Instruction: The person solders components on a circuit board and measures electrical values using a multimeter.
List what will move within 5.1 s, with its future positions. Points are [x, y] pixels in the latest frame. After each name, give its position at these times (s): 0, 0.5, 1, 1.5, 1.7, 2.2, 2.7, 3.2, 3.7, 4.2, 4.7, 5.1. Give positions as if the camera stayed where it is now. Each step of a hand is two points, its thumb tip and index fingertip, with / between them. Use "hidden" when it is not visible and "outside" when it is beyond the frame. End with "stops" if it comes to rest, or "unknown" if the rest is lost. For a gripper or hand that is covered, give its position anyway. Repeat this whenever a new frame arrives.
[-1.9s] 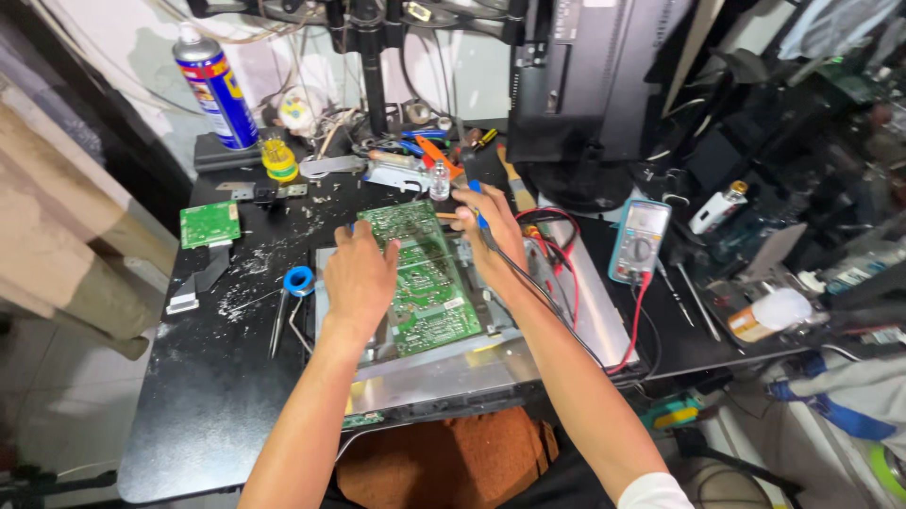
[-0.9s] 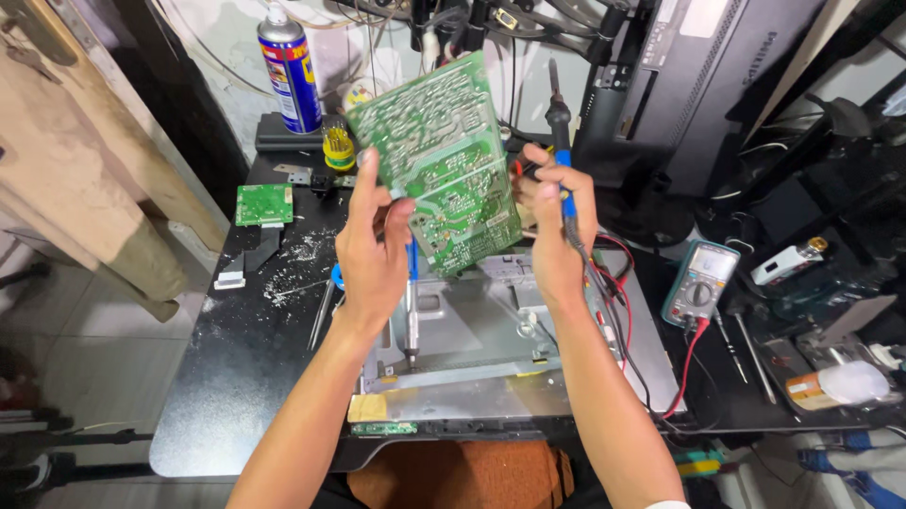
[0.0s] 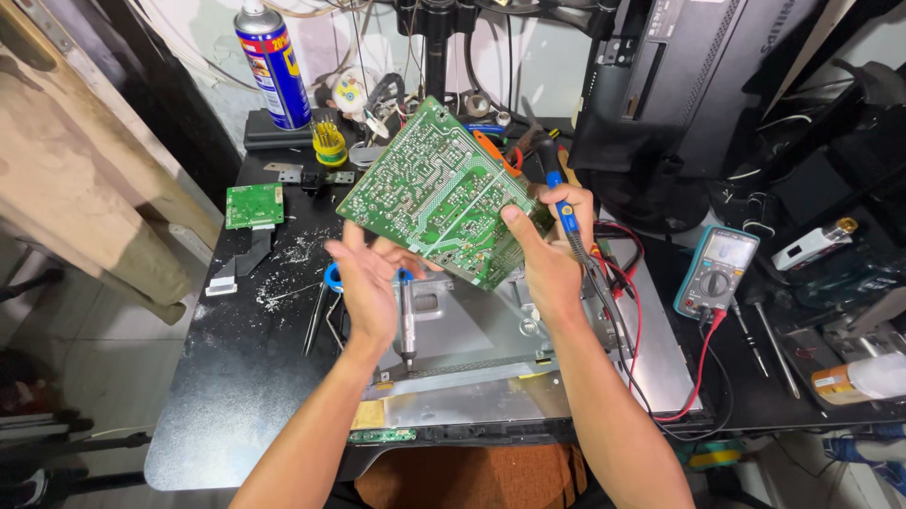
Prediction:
large green circuit board: [442, 195] [405, 257] [418, 264] [414, 288] stops
blue soldering iron: [555, 184] [492, 188] [535, 198] [521, 189] [510, 191] stops
left hand: [338, 253]/[383, 214] [391, 242]/[417, 231] [379, 243]/[415, 232] [373, 243]/[412, 234] [392, 244]/[433, 240] [397, 245]/[434, 241] [406, 249]/[440, 245] [415, 252]/[445, 249] [396, 255]/[428, 237] [411, 258]/[440, 248] [408, 250]/[441, 254] [412, 251]/[444, 254]
right hand: [507, 213]/[547, 199] [467, 245]/[498, 222] [488, 223]/[518, 203] [480, 231]/[508, 212] [471, 237]/[498, 218] [464, 240]/[491, 220] [466, 241]/[493, 220] [470, 239]/[496, 219] stops

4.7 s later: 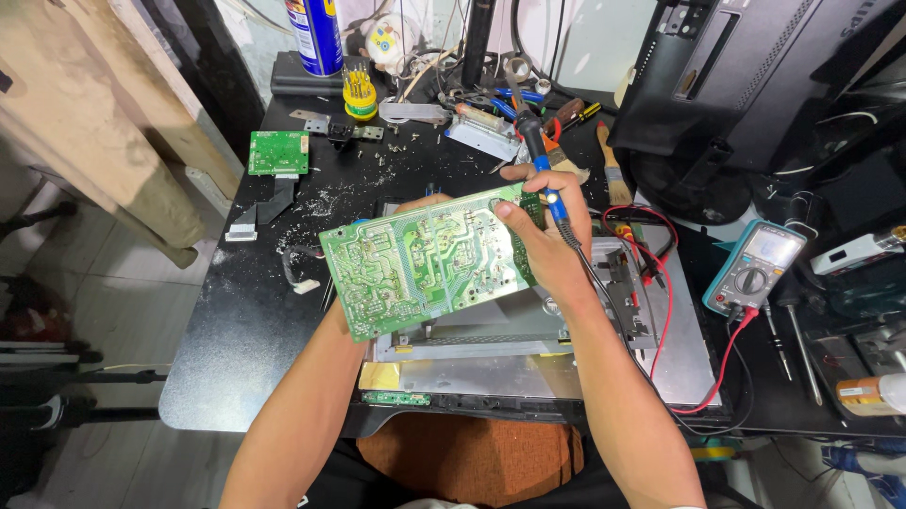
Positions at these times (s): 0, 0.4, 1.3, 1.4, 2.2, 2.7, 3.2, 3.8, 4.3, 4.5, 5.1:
left hand: [431, 215]/[463, 221] [435, 216]/[466, 220] [432, 215]/[464, 218] [434, 215]/[466, 217] [439, 216]/[469, 216] [419, 217]/[456, 215] [444, 216]/[475, 216] [447, 217]/[478, 207] [460, 228]/[475, 227] [461, 229]/[475, 228] [455, 223]/[463, 221]

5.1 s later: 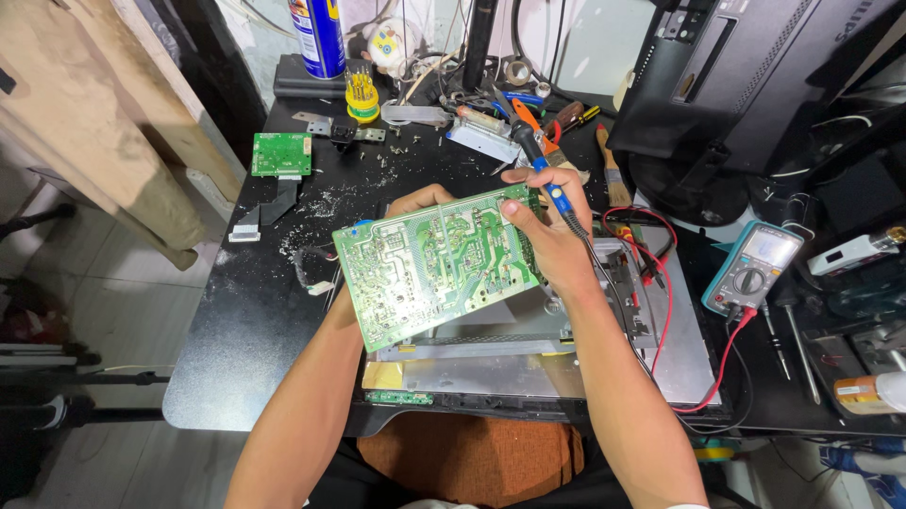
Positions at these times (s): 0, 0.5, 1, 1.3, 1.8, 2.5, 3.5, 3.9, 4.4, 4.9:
large green circuit board: [437, 266] [438, 264] [438, 265] [438, 264] [445, 269] [451, 237] [426, 215] stops
blue soldering iron: [538, 161] [539, 162] [539, 162] [538, 160] [558, 155] [596, 154] [547, 189] stops
left hand: [455, 223]/[463, 221] [455, 223]/[460, 229] [451, 227]/[462, 229] [457, 226]/[466, 226] [464, 226]/[481, 218] [447, 205]/[454, 191] [425, 188]/[423, 164] [413, 181]/[416, 163] stops
right hand: [505, 208]/[532, 186] [506, 208]/[533, 187] [506, 209]/[532, 187] [505, 209]/[532, 187] [564, 177]/[561, 146] [630, 167]/[608, 138] [579, 190]/[565, 181] stops

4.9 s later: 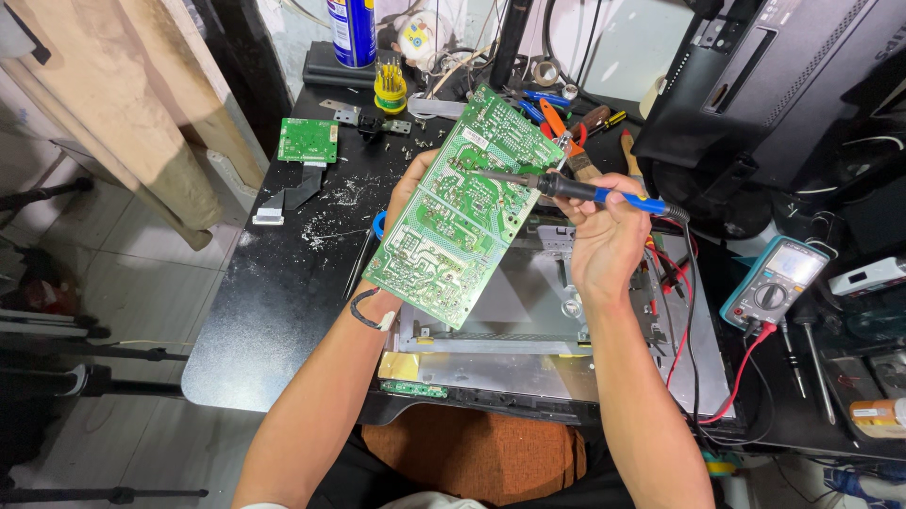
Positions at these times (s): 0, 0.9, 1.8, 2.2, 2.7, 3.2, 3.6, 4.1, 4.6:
large green circuit board: [463, 208] [461, 213] [476, 254] [483, 248] [484, 248] [482, 248] [482, 249] [481, 243] [509, 207]
blue soldering iron: [585, 191] [577, 191] [608, 173] [611, 170] [611, 169] [610, 169] [611, 170] [613, 168] [652, 173]
left hand: [456, 175]/[460, 156] [453, 180]/[467, 159] [494, 217]/[507, 202] [500, 216]/[508, 191] [495, 219]/[505, 203] [496, 217]/[504, 204] [494, 220]/[504, 202] [482, 198]/[490, 185] [396, 162]/[388, 149]
right hand: [616, 192]/[602, 188] [603, 194]/[594, 187] [562, 193]/[594, 177] [566, 192]/[602, 179] [568, 192]/[604, 179] [566, 191]/[600, 182] [569, 191]/[603, 182] [573, 188]/[607, 180] [608, 182]/[641, 180]

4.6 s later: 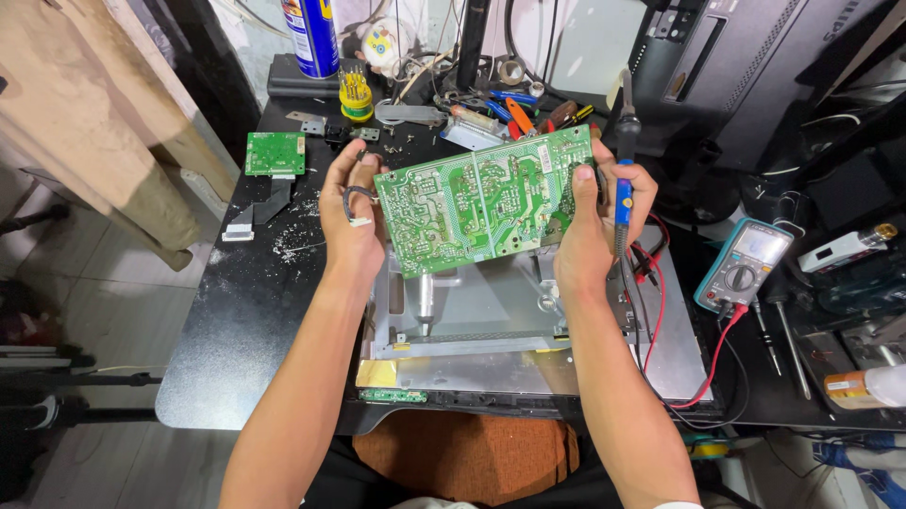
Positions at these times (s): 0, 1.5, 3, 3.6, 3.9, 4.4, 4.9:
large green circuit board: [486, 201] [537, 247] [533, 252] [533, 258] [510, 254] stops
blue soldering iron: [626, 160] [659, 209] [641, 207] [631, 202] [620, 195] [695, 184] outside
small black electronic component: hidden [461, 196] [471, 187] [490, 186] [517, 197] [617, 214] [816, 258]
left hand: [372, 160]/[365, 146] [470, 204]/[469, 196] [477, 196]/[465, 180] [482, 195]/[485, 178] [505, 205]/[512, 189] [601, 221]/[622, 200] [806, 273]/[831, 247]
right hand: [583, 171]/[616, 167] [612, 216]/[637, 203] [599, 219]/[624, 204] [592, 220]/[615, 208] [567, 228]/[601, 208] [622, 227]/[672, 201] outside

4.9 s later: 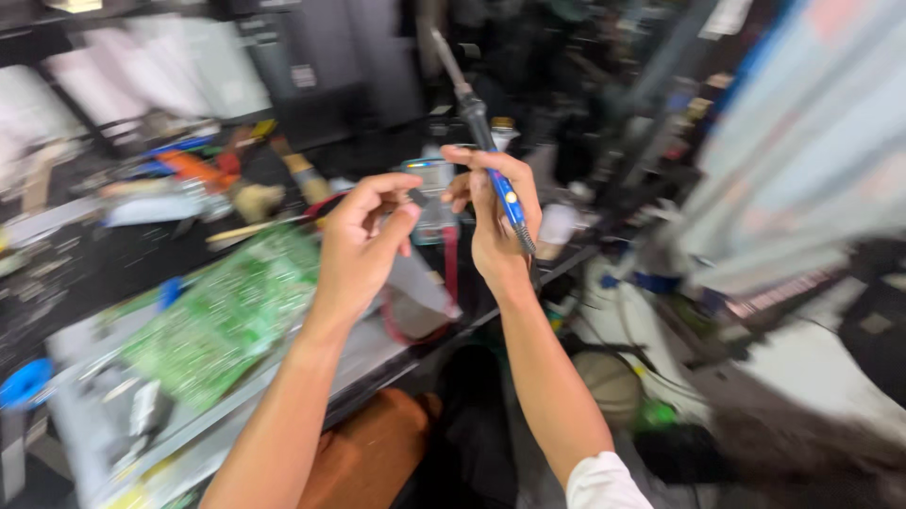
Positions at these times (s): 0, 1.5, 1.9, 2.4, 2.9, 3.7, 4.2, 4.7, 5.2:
blue soldering iron: [484, 141] [717, 135] [737, 113] hidden hidden hidden hidden hidden hidden
small black electronic component: [418, 195] [603, 210] [495, 197] [154, 252] [145, 260] [149, 262] [152, 260] [142, 262] [143, 267]
left hand: [418, 210]/[421, 182] [600, 220]/[603, 204] [494, 209]/[492, 197] [168, 257]/[164, 246] [141, 272]/[143, 256] [139, 275]/[146, 253] [138, 277]/[141, 256] [135, 276]/[133, 258] [139, 278]/[133, 267]
right hand: [476, 172]/[480, 155] [707, 144]/[715, 141] [582, 162]/[583, 154] [160, 261]/[156, 241] [158, 260]/[158, 248] [165, 257]/[161, 249] [169, 260]/[157, 246] [155, 262]/[148, 249] [156, 266]/[147, 251]

